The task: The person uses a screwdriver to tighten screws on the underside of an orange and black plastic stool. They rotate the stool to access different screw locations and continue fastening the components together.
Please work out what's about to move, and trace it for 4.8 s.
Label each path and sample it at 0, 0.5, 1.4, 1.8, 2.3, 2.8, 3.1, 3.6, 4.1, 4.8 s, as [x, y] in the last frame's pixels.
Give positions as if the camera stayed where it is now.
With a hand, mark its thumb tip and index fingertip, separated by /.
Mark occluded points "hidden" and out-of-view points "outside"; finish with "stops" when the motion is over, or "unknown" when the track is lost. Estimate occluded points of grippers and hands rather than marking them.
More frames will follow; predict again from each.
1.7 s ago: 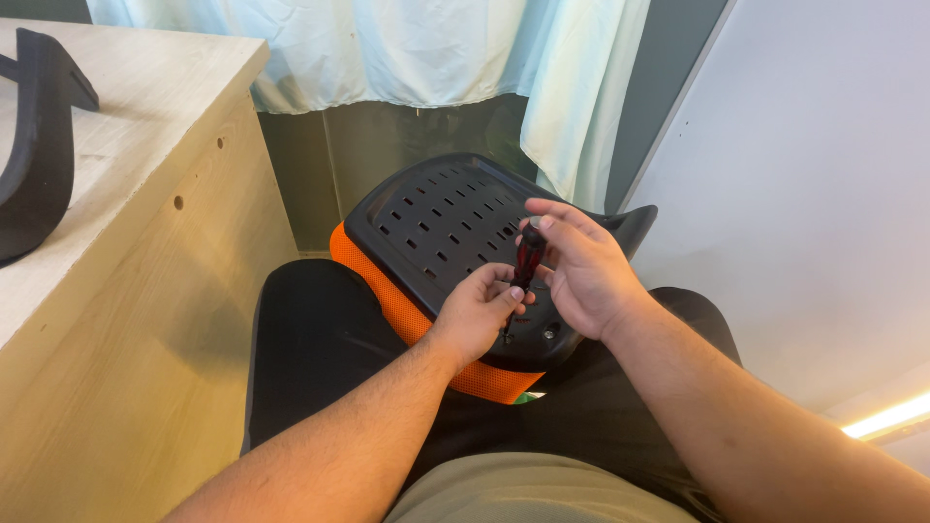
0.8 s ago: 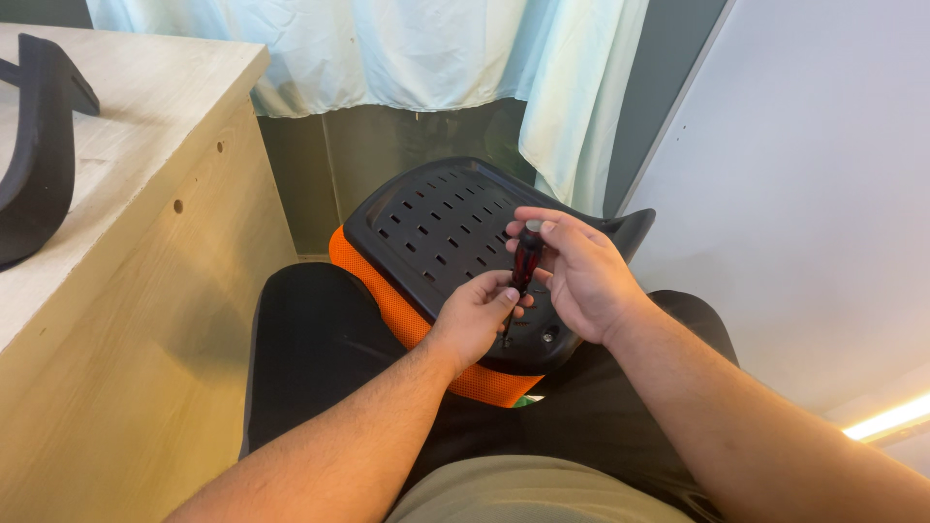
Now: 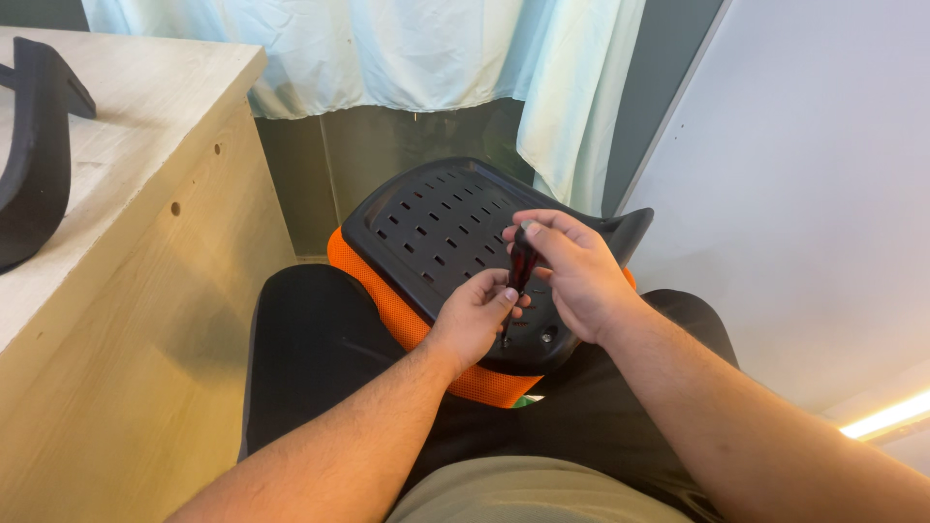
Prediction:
left hand: [513, 291]/[524, 283] [519, 289]/[525, 276] [514, 291]/[524, 282] [519, 295]/[520, 282] [519, 292]/[526, 284] [504, 347]/[492, 346] [497, 345]/[500, 325] [496, 345]/[507, 323] [496, 348]/[514, 320] [484, 350]/[514, 323]
right hand: [535, 230]/[518, 221] [523, 227]/[520, 219] [538, 231]/[520, 218] [534, 233]/[514, 226] [525, 243]/[508, 211] [519, 253]/[496, 215] [514, 248]/[500, 211] [525, 245]/[512, 206] [528, 254]/[529, 213] [532, 255]/[523, 217]

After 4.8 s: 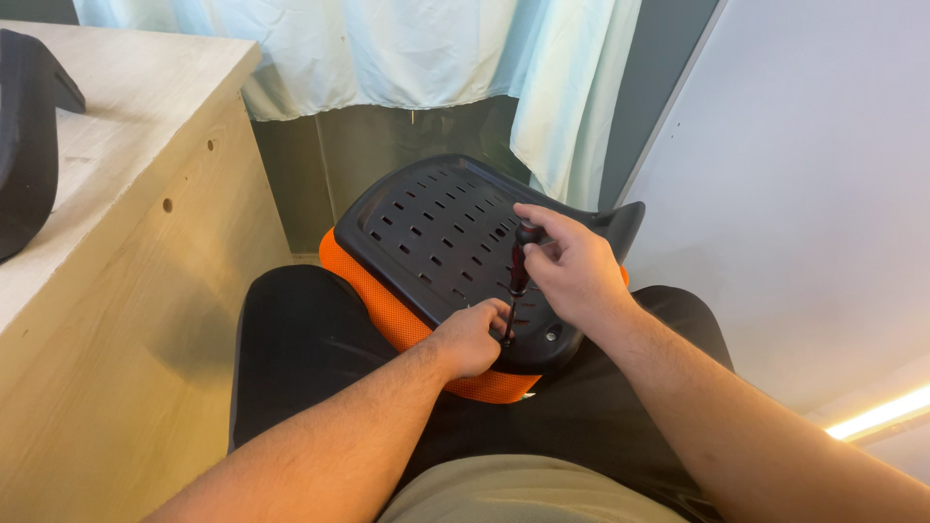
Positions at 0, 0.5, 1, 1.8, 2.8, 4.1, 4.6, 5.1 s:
left hand: [483, 348]/[512, 320] [495, 338]/[495, 317] [495, 340]/[509, 326] [530, 291]/[513, 275] [518, 282]/[521, 267] [524, 289]/[519, 277] stops
right hand: [531, 252]/[522, 215] [525, 251]/[522, 210] [527, 249]/[522, 221] [519, 250]/[512, 217] [543, 233]/[518, 225] [529, 235]/[523, 237] [533, 232]/[523, 233] [538, 238]/[514, 235]

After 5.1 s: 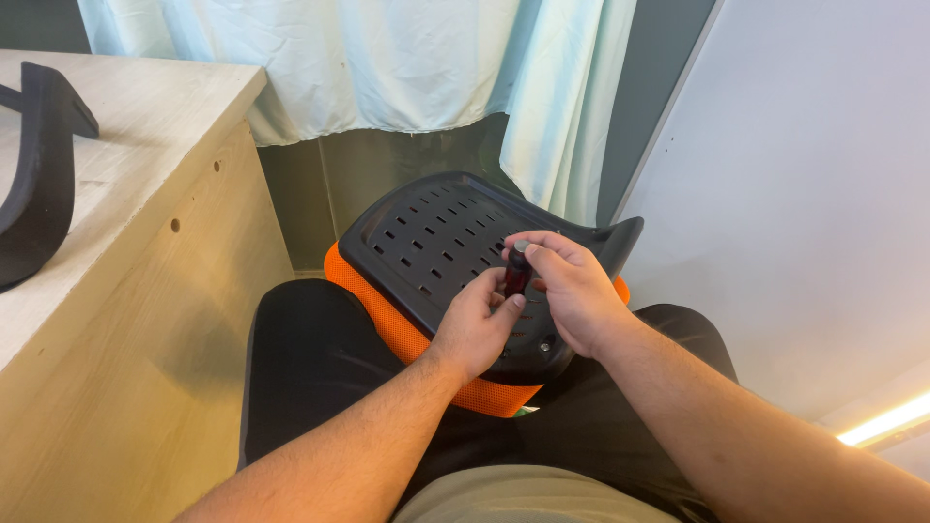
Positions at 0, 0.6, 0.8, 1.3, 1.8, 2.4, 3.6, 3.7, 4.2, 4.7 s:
red and black screwdriver: [516, 282] [513, 286] [515, 284] [510, 288] [515, 288] [513, 288] [555, 270] stops
left hand: [520, 299]/[516, 281] [528, 308]/[514, 283] [521, 306]/[519, 289] [520, 307]/[508, 291] [516, 311]/[511, 299] [510, 344]/[505, 343] [534, 368]/[515, 330] [534, 365]/[512, 326] [528, 371]/[509, 339] [529, 372]/[513, 338]
right hand: [532, 248]/[510, 246] [524, 250]/[516, 245] [533, 253]/[513, 239] [510, 261]/[504, 242] [507, 268]/[514, 250] [509, 272]/[505, 243] [568, 251]/[581, 208] [572, 249]/[587, 206] [565, 250]/[577, 204] [559, 253]/[568, 204]

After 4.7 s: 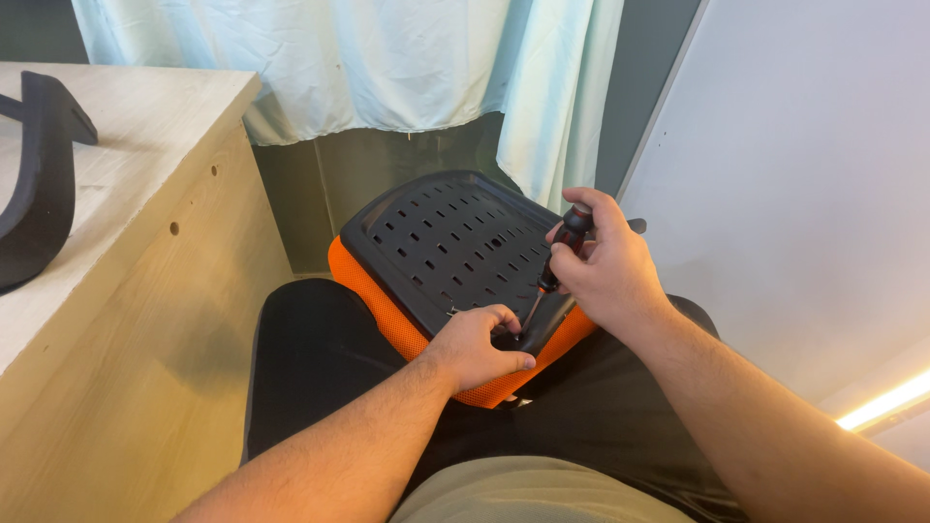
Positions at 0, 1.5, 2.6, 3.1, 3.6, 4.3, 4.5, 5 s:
left hand: [531, 367]/[515, 334] [529, 373]/[512, 340] [547, 364]/[522, 332] [541, 375]/[518, 321] [519, 369]/[511, 330] [539, 341]/[526, 327] [539, 349]/[520, 326] [540, 351]/[519, 335]
right hand: [559, 248]/[567, 198] [550, 247]/[548, 214] [572, 222]/[552, 199] [562, 226]/[554, 207] [579, 223]/[560, 196] [547, 223]/[533, 207] [555, 220]/[538, 200] [556, 222]/[538, 204]

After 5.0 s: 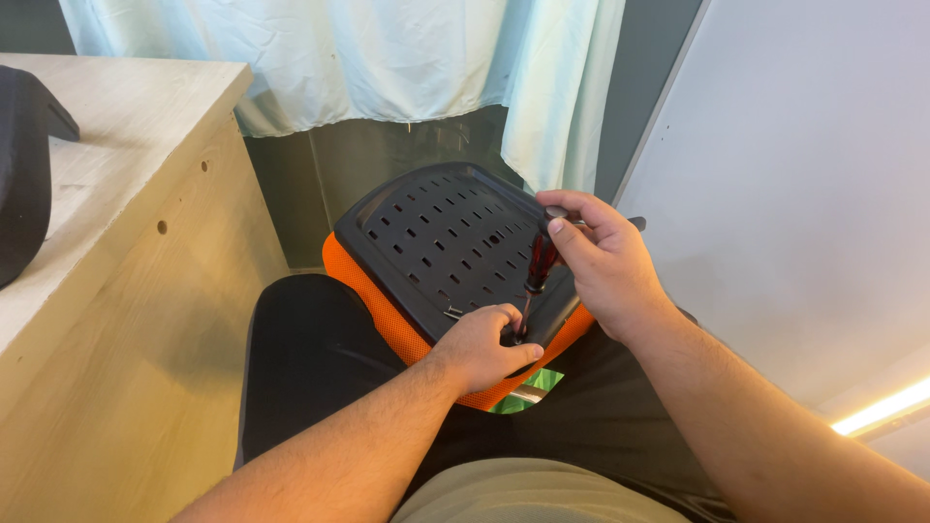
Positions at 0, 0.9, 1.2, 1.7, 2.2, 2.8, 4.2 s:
red and black screwdriver: [539, 266] [546, 268] [549, 262] [550, 260] [558, 256] stops
left hand: [538, 353]/[517, 336] [539, 352]/[523, 336] [540, 361]/[531, 327] [549, 283]/[546, 258] [553, 271]/[557, 252] [553, 272]/[561, 257] [553, 282]/[548, 272]
right hand: [555, 221]/[537, 202] [555, 221]/[545, 203] [575, 214]/[547, 194] [557, 220]/[548, 208] [585, 208]/[565, 190] [592, 206]/[569, 185] [574, 212]/[560, 194]

